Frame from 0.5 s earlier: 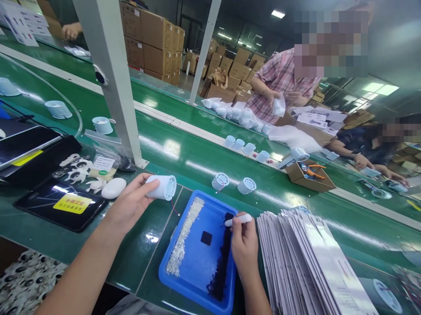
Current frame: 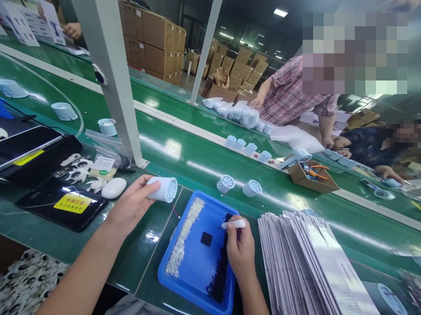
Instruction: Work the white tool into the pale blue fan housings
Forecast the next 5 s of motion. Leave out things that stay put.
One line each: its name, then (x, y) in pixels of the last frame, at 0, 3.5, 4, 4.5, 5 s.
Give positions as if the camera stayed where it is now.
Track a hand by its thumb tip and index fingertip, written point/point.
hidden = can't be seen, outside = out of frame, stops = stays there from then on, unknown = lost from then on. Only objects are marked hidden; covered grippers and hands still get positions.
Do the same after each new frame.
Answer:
white pen-shaped tool: (234, 224) (226, 218) (217, 214) (241, 215) (239, 216)
pale blue fan housing: (162, 189) (231, 180) stops
pale blue fan housing: hidden hidden (178, 176) (167, 192) (170, 196)
left hand: (160, 180)/(158, 183) (170, 136)/(165, 131) (172, 165)/(177, 168) (161, 182)/(168, 180) (164, 184)/(171, 182)
right hand: (230, 224)/(229, 221) (221, 219)/(223, 215) (216, 212)/(214, 214) (237, 211)/(234, 212) (236, 214)/(234, 215)

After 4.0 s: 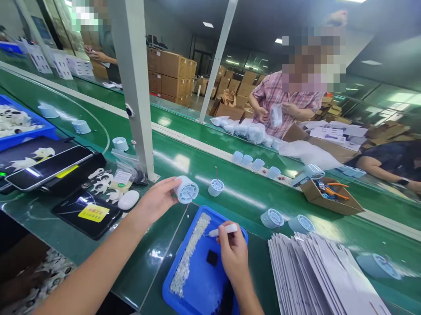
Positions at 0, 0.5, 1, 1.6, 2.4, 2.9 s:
white pen-shaped tool: (224, 230) (247, 232) (246, 233) (234, 258) (272, 274) (247, 236)
pale blue fan housing: (186, 190) (176, 204) (178, 208) (192, 215) (216, 220) (195, 209)
left hand: (182, 180)/(186, 182) (171, 195)/(177, 193) (174, 196)/(180, 195) (189, 204)/(194, 205) (207, 207)/(207, 213) (191, 198)/(188, 204)
right hand: (222, 227)/(220, 230) (243, 228)/(241, 229) (243, 231)/(241, 232) (235, 261)/(240, 254) (272, 278)/(272, 271) (247, 235)/(241, 234)

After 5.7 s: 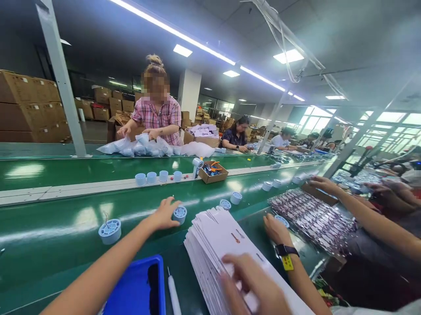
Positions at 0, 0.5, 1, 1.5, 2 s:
pale blue fan housing: (178, 214) (143, 232) (114, 262) (110, 305) (116, 307)
pale blue fan housing: (225, 205) (229, 206) (178, 240) (161, 300) outside
left hand: (176, 225)/(179, 204) (148, 233)/(146, 220) (96, 260)/(125, 253) (75, 301)/(102, 293) (87, 307)/(105, 286)
right hand: (219, 263)/(215, 254) (218, 199)/(221, 199) (141, 293)/(149, 250) outside (243, 311)/outside

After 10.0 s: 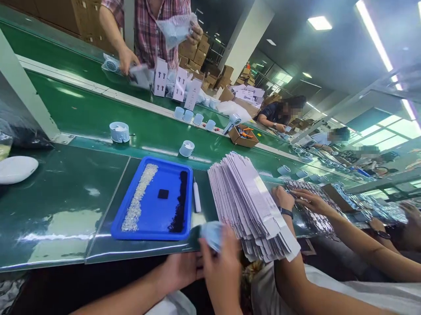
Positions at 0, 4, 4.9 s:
pale blue fan housing: (213, 235) (63, 226) (93, 143)
left hand: (198, 239)/(211, 245) outside outside
right hand: (215, 244)/(236, 220) (55, 232)/(76, 188) (52, 158)/(78, 129)

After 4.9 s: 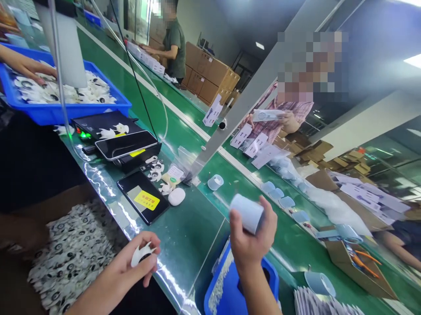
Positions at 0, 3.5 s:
white fan blade with black hub: (143, 254) (200, 251)
left hand: (160, 247)/(160, 248) (208, 227)/(200, 241)
right hand: (219, 208)/(237, 195) (246, 218)/(247, 208)

